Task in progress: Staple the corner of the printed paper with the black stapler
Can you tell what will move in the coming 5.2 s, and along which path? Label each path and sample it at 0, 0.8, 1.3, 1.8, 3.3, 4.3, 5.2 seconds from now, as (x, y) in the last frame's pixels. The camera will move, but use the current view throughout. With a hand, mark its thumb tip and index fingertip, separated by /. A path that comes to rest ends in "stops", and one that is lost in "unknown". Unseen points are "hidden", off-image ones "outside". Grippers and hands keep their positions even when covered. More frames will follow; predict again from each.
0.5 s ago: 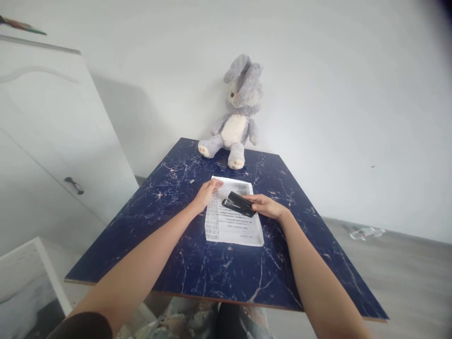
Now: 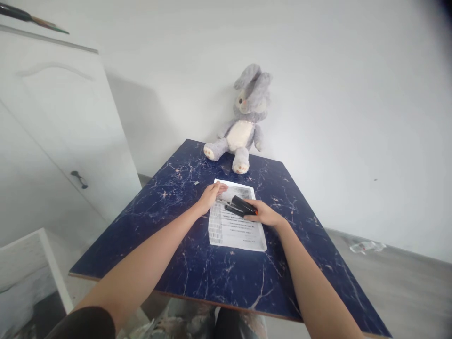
black stapler: (240, 206) (234, 190) (237, 201) (239, 202) (236, 200) (236, 200) (246, 203)
left hand: (221, 179)/(227, 188) (226, 188)/(224, 186) (232, 193)/(228, 185) (211, 179)/(213, 179) (226, 194)/(224, 190) (224, 197)/(226, 197) (224, 202)/(226, 195)
right hand: (246, 218)/(237, 203) (248, 199)/(232, 193) (238, 201)/(238, 190) (253, 191)/(249, 187) (237, 205)/(234, 191) (239, 206)/(234, 192) (245, 207)/(241, 194)

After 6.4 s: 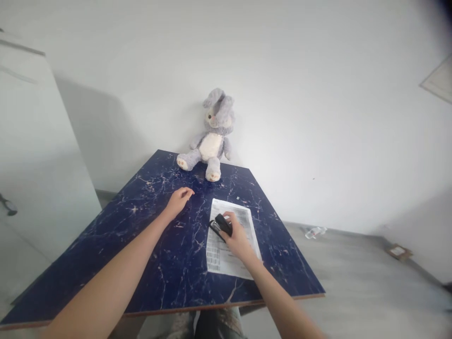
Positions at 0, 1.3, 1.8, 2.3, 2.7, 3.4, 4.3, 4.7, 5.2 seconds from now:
black stapler: (221, 227) (182, 236) (182, 236) (210, 233) (251, 198) (251, 199) (247, 205) (246, 204) (244, 218)
printed white paper: (232, 238) (193, 242) (224, 248) (218, 240) (216, 230) (212, 245) (206, 225) (207, 218) (207, 223)
left hand: (193, 191)/(194, 195) (160, 185)/(163, 187) (198, 205)/(198, 202) (198, 200)/(196, 200) (199, 196)/(194, 194) (204, 200)/(201, 199) (191, 192)/(193, 192) (198, 197)/(198, 189) (201, 198)/(200, 190)
right hand: (221, 230)/(222, 216) (185, 205)/(195, 193) (212, 204)/(214, 200) (211, 218)/(213, 216) (259, 190)/(260, 188) (259, 190)/(260, 188) (255, 193)/(246, 195) (251, 192)/(244, 195) (243, 212)/(234, 210)

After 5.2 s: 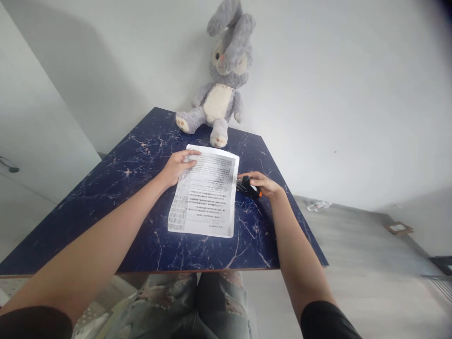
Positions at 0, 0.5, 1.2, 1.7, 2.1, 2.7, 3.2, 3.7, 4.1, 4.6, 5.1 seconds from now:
black stapler: (249, 188) (247, 191) (247, 194) (251, 170) (219, 188) (216, 192) (216, 192) (214, 186) (215, 175) (225, 172) (215, 187)
left hand: (201, 163)/(200, 155) (202, 166)/(203, 158) (201, 167)/(203, 160) (201, 176)/(205, 172) (201, 177)/(209, 176) (203, 167)/(207, 169) (201, 155)/(206, 168) (193, 148)/(202, 158) (204, 161)/(205, 166) (194, 155)/(195, 158) (205, 171)/(207, 171)
right hand: (249, 182)/(238, 179) (242, 188)/(231, 182) (240, 190)/(229, 177) (253, 157)/(246, 165) (217, 191)/(214, 185) (232, 204)/(217, 189) (231, 205)/(218, 192) (216, 194)/(215, 187) (224, 180)/(214, 176) (225, 180)/(226, 174) (217, 179)/(218, 169)

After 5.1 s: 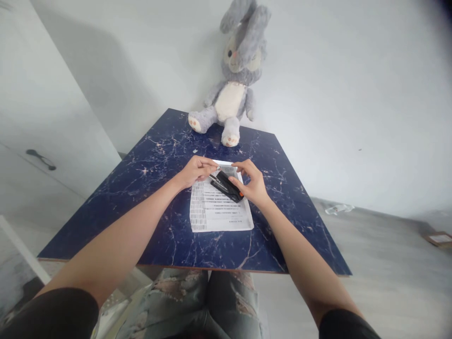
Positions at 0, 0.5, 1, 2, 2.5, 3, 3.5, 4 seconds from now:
small strip of staples: (195, 152) (195, 152) (195, 148) (194, 143) (211, 157) (211, 162) (212, 167) hidden
left hand: (218, 170)/(220, 170) (216, 165)/(218, 165) (196, 157)/(197, 152) (194, 153)/(195, 147) (210, 160)/(209, 157) (214, 166)/(212, 160) (216, 168)/(214, 166) (218, 180)/(215, 178)
right hand: (229, 178)/(231, 169) (233, 176)/(230, 175) (257, 172)/(256, 170) (258, 174)/(254, 171) (256, 168)/(254, 167) (220, 189)/(222, 174) (222, 188)/(222, 178) (222, 187)/(222, 179)

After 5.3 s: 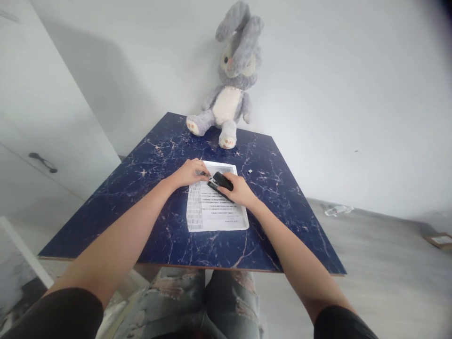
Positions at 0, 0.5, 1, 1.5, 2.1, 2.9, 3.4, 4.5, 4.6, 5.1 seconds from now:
black stapler: (221, 184) (224, 186) (213, 189) (249, 209) (249, 209) (249, 209) (228, 195) (228, 186) (228, 186) (223, 172)
printed white paper: (216, 198) (216, 198) (216, 198) (243, 215) (204, 203) (223, 211) stops
left hand: (210, 180)/(209, 177) (213, 192)/(220, 177) (206, 187)/(213, 174) (200, 170)/(205, 163) (165, 146)/(159, 156) (208, 172)/(214, 177) (213, 180)/(218, 177) (211, 155)/(216, 166) (212, 156)/(217, 168) (208, 153)/(212, 163)
right hand: (218, 188)/(219, 183) (223, 192)/(220, 184) (210, 194)/(207, 186) (271, 186)/(259, 182) (196, 173)/(198, 162) (225, 177)/(221, 169) (227, 195)/(222, 191) (243, 193)/(230, 182) (240, 193)/(229, 179) (236, 178)/(223, 172)

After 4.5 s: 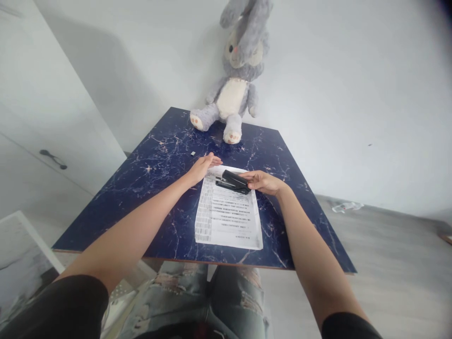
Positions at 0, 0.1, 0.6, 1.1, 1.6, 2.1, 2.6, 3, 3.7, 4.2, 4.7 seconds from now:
black stapler: (234, 182) (234, 182) (228, 167) (231, 166) (236, 179) (229, 180) (230, 179) (237, 179) stops
small strip of staples: (193, 153) (193, 153) (193, 153) (193, 153) (193, 153) (193, 153) (193, 153) hidden hidden (219, 165) (223, 172)
left hand: (217, 150)/(222, 162) (217, 151)/(223, 163) (214, 148)/(217, 159) (217, 157)/(215, 161) (222, 166)/(224, 166) (228, 180)/(229, 180) (228, 177)/(229, 174) (199, 159)/(199, 151) (202, 160)/(208, 156) (222, 170)/(220, 165) (225, 177)/(225, 170)
right hand: (250, 189)/(237, 177) (247, 189)/(235, 175) (242, 174)/(229, 167) (244, 172)/(232, 165) (234, 183)/(234, 174) (234, 178)/(220, 178) (236, 176)/(228, 173) (267, 166)/(264, 162) (268, 168)/(266, 164) (265, 160)/(263, 157) (235, 183)/(230, 173)

